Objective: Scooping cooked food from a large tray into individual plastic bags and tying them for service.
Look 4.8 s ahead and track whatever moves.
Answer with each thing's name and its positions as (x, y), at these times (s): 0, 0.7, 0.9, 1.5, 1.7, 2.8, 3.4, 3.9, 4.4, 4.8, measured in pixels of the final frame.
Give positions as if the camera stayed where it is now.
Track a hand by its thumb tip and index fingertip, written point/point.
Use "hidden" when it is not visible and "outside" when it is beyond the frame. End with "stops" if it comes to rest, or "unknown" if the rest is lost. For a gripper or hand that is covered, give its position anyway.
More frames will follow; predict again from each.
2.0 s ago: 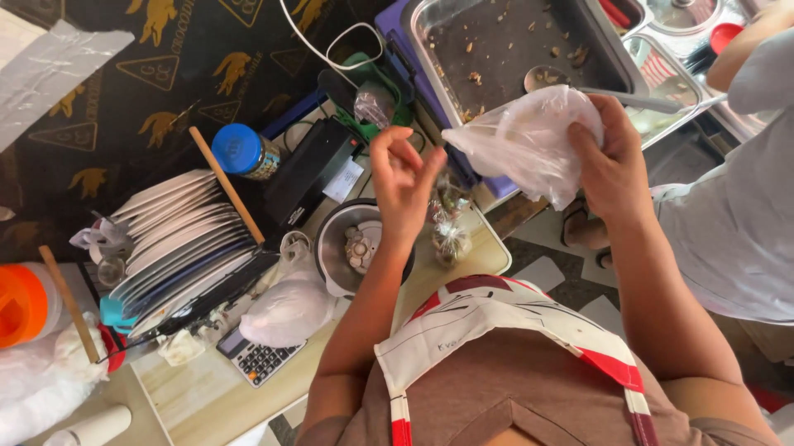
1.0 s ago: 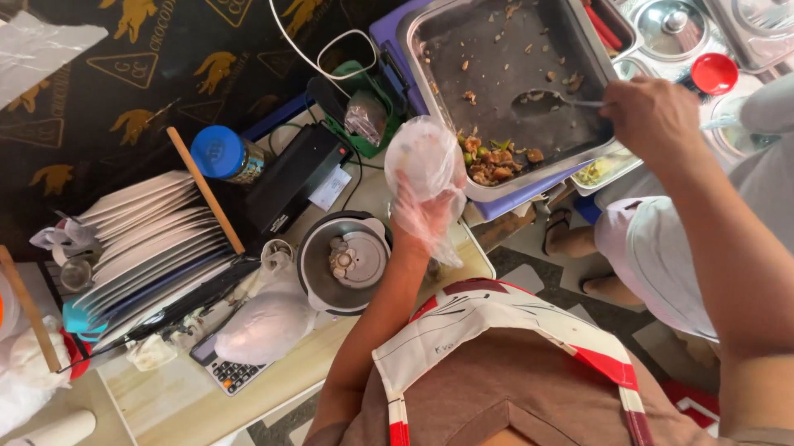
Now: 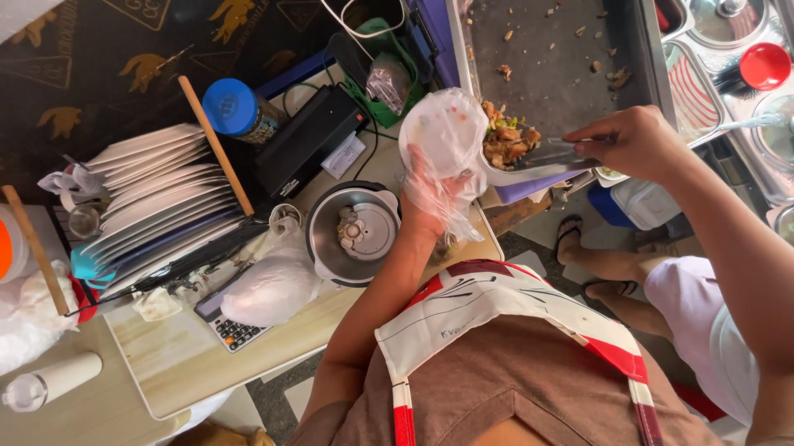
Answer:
small white bowl lined with a clear plastic bag: (444, 138) (498, 114) (481, 118) (437, 145) (452, 164) (490, 136) (464, 150) stops
metal serving spoon: (564, 147) (540, 105) (545, 62) (560, 14) (526, 50) (547, 113) outside outside (630, 83) (580, 34)
left hand: (411, 147)/(431, 138) (444, 105)/(510, 91) (429, 119)/(478, 96) (389, 154)/(432, 112) (401, 174)/(448, 138) (431, 131)/(494, 95) (414, 149)/(460, 125) (407, 149)/(450, 125) stops
right hand: (579, 149)/(569, 139) (605, 97)/(560, 104) (628, 50)/(580, 60) (598, 31)/(571, 10) (576, 50)/(543, 46) (595, 95)/(569, 102) (682, 30)/outside (632, 37)/(615, 0) (672, 146)/(649, 98) (613, 55)/(596, 33)

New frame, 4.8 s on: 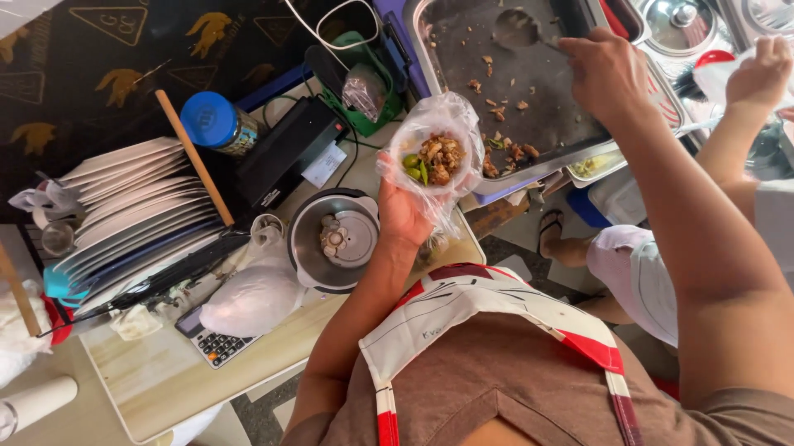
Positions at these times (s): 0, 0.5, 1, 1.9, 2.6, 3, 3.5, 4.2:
small white bowl lined with a clear plastic bag: (435, 155) (428, 155) (421, 156) (405, 155) (413, 148) stops
metal serving spoon: (546, 42) (591, 103) (527, 164) (537, 76) (548, 94) (529, 166) (532, 126) (521, 33)
left hand: (383, 156)/(426, 133) (376, 159)/(418, 134) (373, 161)/(411, 135) (359, 168)/(395, 114) (367, 160)/(399, 130) (370, 159)/(404, 129) stops
right hand: (578, 61)/(561, 41) (647, 114)/(613, 95) (554, 169)/(540, 163) (591, 82)/(562, 73) (598, 100)/(567, 92) (565, 161)/(546, 158) (579, 128)/(567, 112) (564, 44)/(545, 29)

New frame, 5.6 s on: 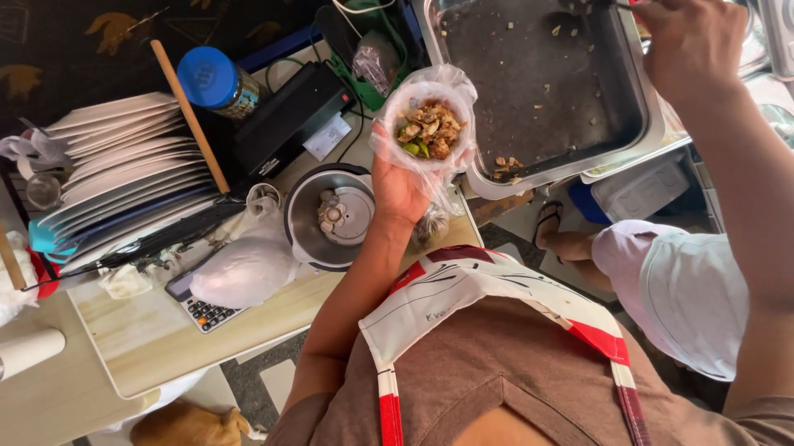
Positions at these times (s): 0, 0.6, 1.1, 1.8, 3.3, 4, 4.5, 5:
small white bowl lined with a clear plastic bag: (429, 126) (427, 169) (431, 167) (434, 167) (420, 158) (415, 171) (366, 191) (330, 251)
metal serving spoon: (605, 5) (548, 152) (538, 168) (487, 121) (535, 112) (566, 90) (550, 118) (550, 118)
left hand: (376, 128)/(426, 104) (378, 178)/(424, 141) (380, 171)/(428, 144) (382, 167)/(431, 136) (371, 164)/(418, 126) (358, 174)/(399, 137) (312, 191)/(330, 160) (285, 275)/(280, 241)
right hand: (671, 23)/outside (602, 150)/(567, 145) (576, 174)/(562, 164) (563, 116)/(532, 129) (584, 113)/(576, 110) (609, 114)/(596, 93) (426, 224)/(392, 273) (382, 219)/(375, 224)

